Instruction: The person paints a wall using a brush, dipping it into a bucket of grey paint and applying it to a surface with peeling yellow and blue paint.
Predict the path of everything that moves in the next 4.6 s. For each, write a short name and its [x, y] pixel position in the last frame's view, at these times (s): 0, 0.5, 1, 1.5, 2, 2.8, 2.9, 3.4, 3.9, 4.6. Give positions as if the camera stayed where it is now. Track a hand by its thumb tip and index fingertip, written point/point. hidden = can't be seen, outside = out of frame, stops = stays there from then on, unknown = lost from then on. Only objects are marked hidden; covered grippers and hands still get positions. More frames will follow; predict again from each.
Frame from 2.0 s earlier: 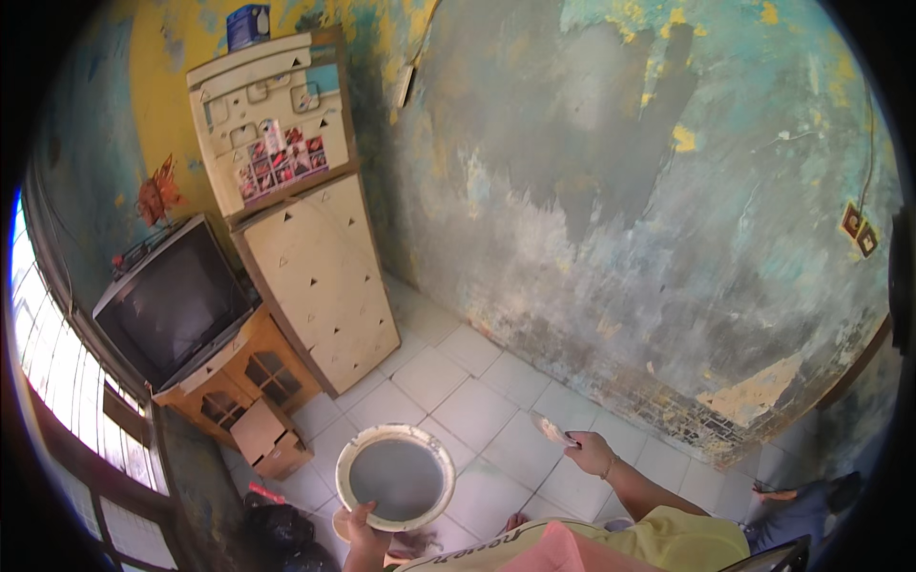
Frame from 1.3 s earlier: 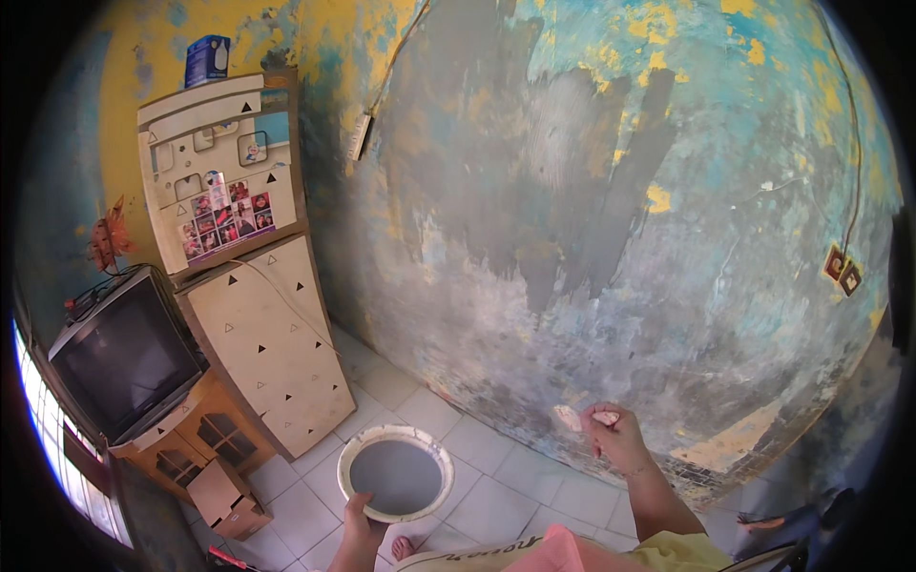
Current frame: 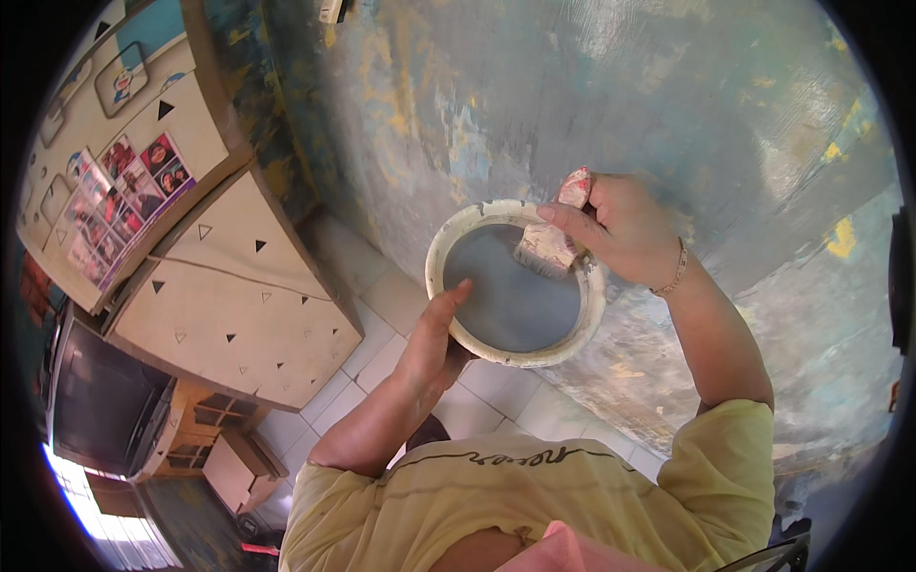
white paint bucket: [515, 283] [469, 219] [458, 207] [456, 200] [430, 204] [415, 215] [410, 217] [412, 215] [420, 205] [418, 209]
paintbrush: [555, 232] [516, 171] [525, 153] [537, 174] hidden hidden hidden hidden hidden hidden
left hand: [464, 279]/[482, 276] [419, 205]/[442, 215] [410, 196]/[432, 205] [404, 201]/[427, 196] [387, 211]/[409, 210] [377, 233]/[395, 236] [374, 233]/[392, 237] [375, 226]/[392, 232] [380, 217]/[397, 221] [383, 217]/[401, 223]
right hand: [548, 212]/[574, 229] [526, 139]/[537, 165] [575, 108]/[568, 131] [588, 173]/[578, 176] unknown

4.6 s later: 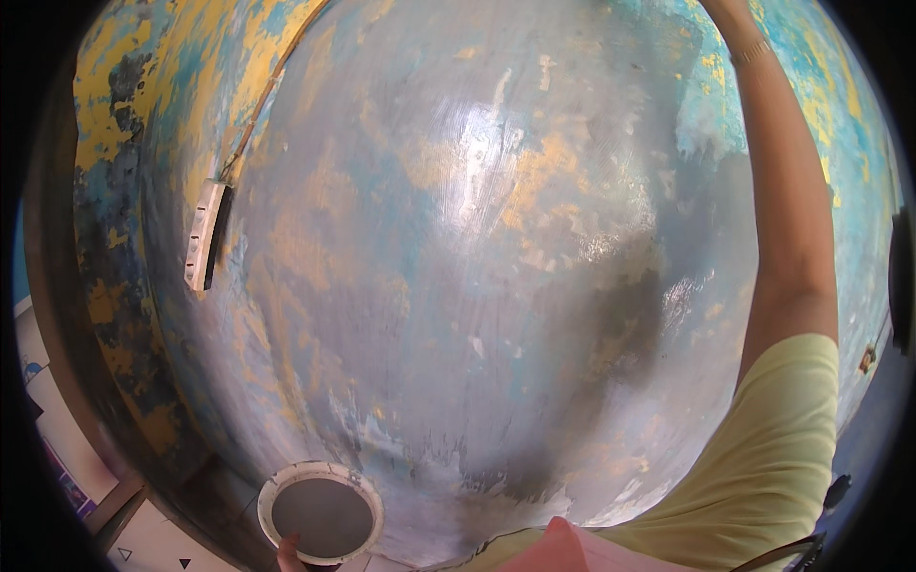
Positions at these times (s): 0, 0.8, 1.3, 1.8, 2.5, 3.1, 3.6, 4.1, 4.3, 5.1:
white paint bucket: [321, 513] [310, 510] [320, 516] [313, 518] [308, 518] [310, 516] [306, 515] [309, 519] [306, 515] [288, 516]
paintbrush: hidden [634, 48] [594, 159] [531, 299] [448, 288] [499, 126] [387, 459] [437, 218] [429, 202] [386, 143]
left hand: [287, 530]/[304, 524] [277, 530]/[293, 523] [285, 538]/[299, 529] [276, 537]/[291, 519] [276, 534]/[291, 520] [281, 533]/[293, 518] [279, 532]/[288, 518] [282, 533]/[292, 521] [276, 529]/[288, 519] [260, 523]/[273, 514]
right hand: outside [652, 8]/[657, 21] outside [546, 287]/[558, 288] [445, 343]/[443, 333] [476, 137]/[501, 133] [396, 475]/[397, 463] [416, 243]/[419, 228] [394, 259]/[397, 250] [377, 167]/[382, 157]

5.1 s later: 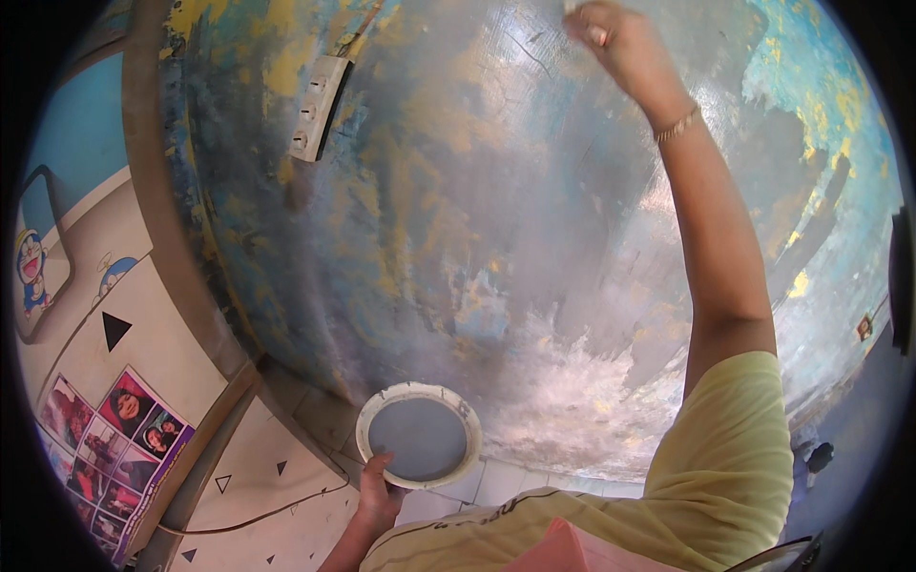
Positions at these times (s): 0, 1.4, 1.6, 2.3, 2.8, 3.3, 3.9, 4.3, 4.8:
white paint bucket: [418, 436] [421, 427] [420, 428] [409, 431] [404, 432] [405, 430] [394, 434] [399, 429] [408, 428]
paintbrush: [584, 21] [542, 316] [537, 340] [534, 188] [503, 234] [496, 136] [454, 176] [451, 77] [429, 244]
left hand: [389, 453]/[395, 440] [390, 442]/[397, 430] [389, 442]/[394, 431] [379, 447]/[385, 436] [373, 448]/[380, 439] [375, 448]/[377, 436] [365, 451]/[372, 441] [374, 450]/[381, 439] [385, 453]/[392, 443]
right hand: [576, 39]/[574, 32] [550, 342]/[546, 335] [540, 354]/[542, 351] [548, 231]/[542, 226] [498, 238]/[513, 235] [497, 176]/[494, 167] [459, 183]/[464, 178] [449, 114]/[451, 107] [423, 255]/[434, 250]

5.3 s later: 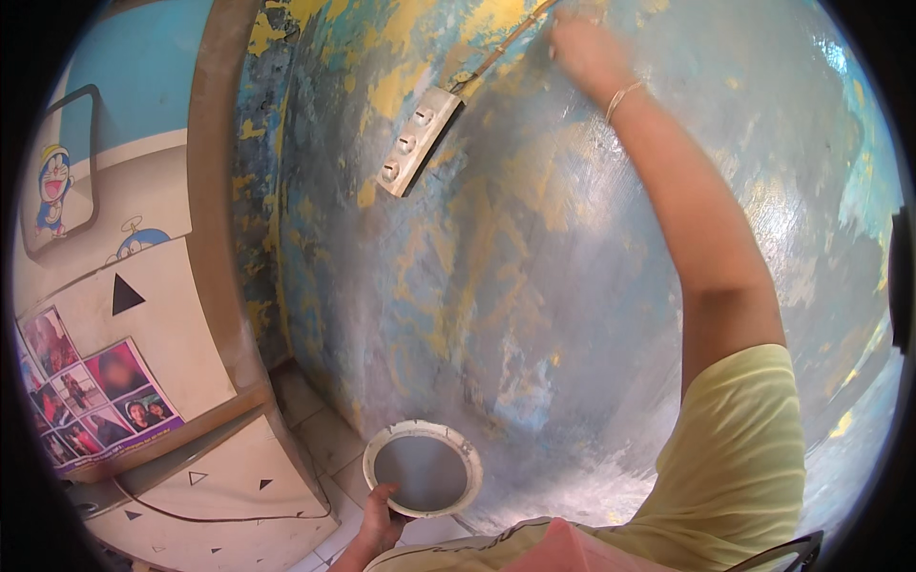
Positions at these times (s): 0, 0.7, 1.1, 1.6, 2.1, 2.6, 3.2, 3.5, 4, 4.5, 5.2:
white paint bucket: [422, 469] [396, 450] [393, 449] [395, 440] [393, 442] [388, 444] [383, 449] stops
paintbrush: [570, 20] [533, 43] [515, 62] [582, 50] [515, 117] [484, 124] [510, 106] [490, 110] [564, 16] [544, 72] [484, 388]
left hand: [394, 486]/[404, 478] [368, 465]/[379, 461] [363, 463]/[375, 458] [366, 455]/[377, 452] [363, 454]/[373, 452] [360, 458]/[372, 453] [352, 460]/[366, 458] [354, 461]/[367, 458] [355, 461]/[368, 456] [353, 461]/[366, 456] [351, 463]/[360, 458]
right hand: [556, 45]/[559, 43] [511, 71]/[513, 70] [511, 79]/[508, 77] [596, 38]/[602, 47] [523, 102]/[524, 112] [507, 103]/[506, 114] [509, 90]/[513, 98] [505, 97]/[510, 110] [570, 31]/[568, 30] [551, 86]/[545, 82] [485, 394]/[488, 390]

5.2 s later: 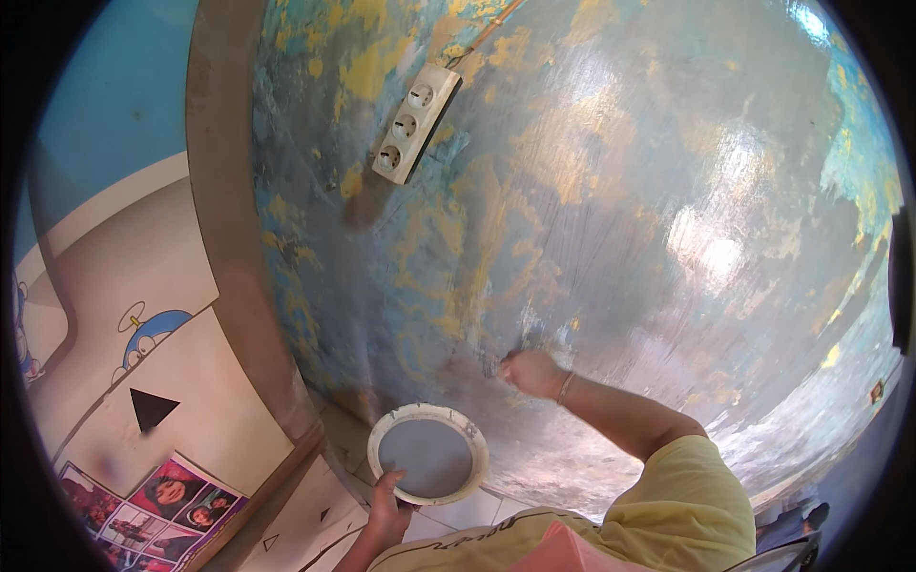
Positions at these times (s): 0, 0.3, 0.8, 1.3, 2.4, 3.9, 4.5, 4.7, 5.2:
white paint bucket: [426, 453] [426, 458] [427, 467] [439, 473] [483, 490] [516, 496] [518, 497] [514, 501] [498, 501]
paintbrush: [507, 366] [595, 172] [570, 287] [588, 309] [672, 285] [649, 369] [747, 208] [701, 250] [608, 399]
left hand: [401, 471]/[404, 461] [400, 477]/[402, 464] [398, 483]/[402, 469] [412, 492]/[414, 477] [462, 512]/[462, 497] [493, 517]/[492, 503] [494, 521]/[492, 506] [491, 525]/[490, 510] [476, 525]/[473, 510]
right hand: [509, 372]/[510, 367] [588, 179]/[596, 180] [569, 326]/[563, 319] [587, 311]/[594, 307] [672, 290]/[674, 289] [649, 403]/[644, 398] [739, 240]/[738, 238] [696, 291]/[692, 284] [606, 405]/[610, 406]

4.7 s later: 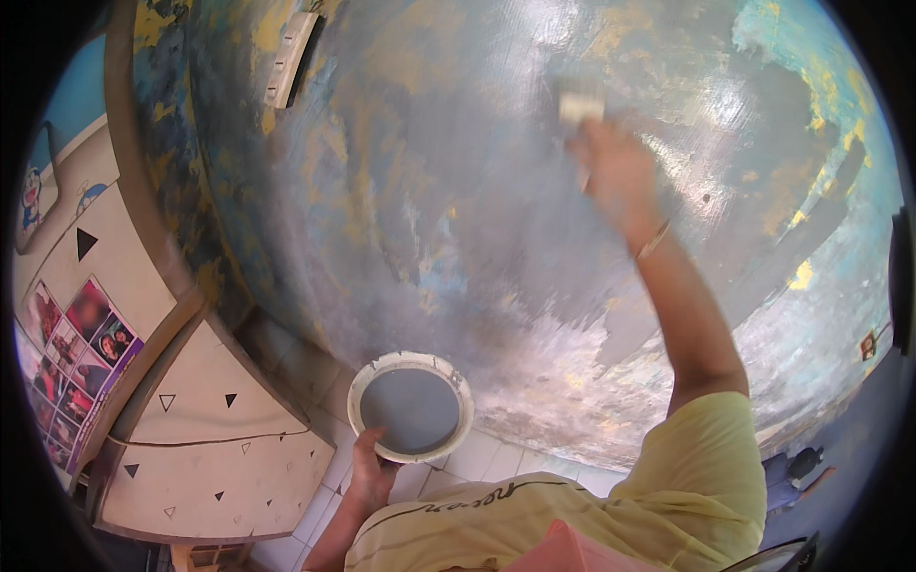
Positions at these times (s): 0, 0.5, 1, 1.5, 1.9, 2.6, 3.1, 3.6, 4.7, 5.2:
white paint bucket: [411, 408] [396, 406] [406, 402] [382, 386] [367, 375] [339, 376] [340, 376] [333, 376] [339, 366] [336, 368]
paintbrush: [581, 117] [521, 304] [567, 16] [490, 286] outside [444, 242] [416, 124] [394, 219] [346, 114] [351, 211]
right hand: [584, 163]/[577, 155] [519, 310]/[524, 312] [574, 64]/[556, 55] [491, 292]/[492, 290] [511, 9]/[511, 7] [448, 248]/[447, 249] [421, 163]/[418, 158] [401, 223]/[401, 221] [347, 119]/[349, 119] [347, 245]/[349, 237]

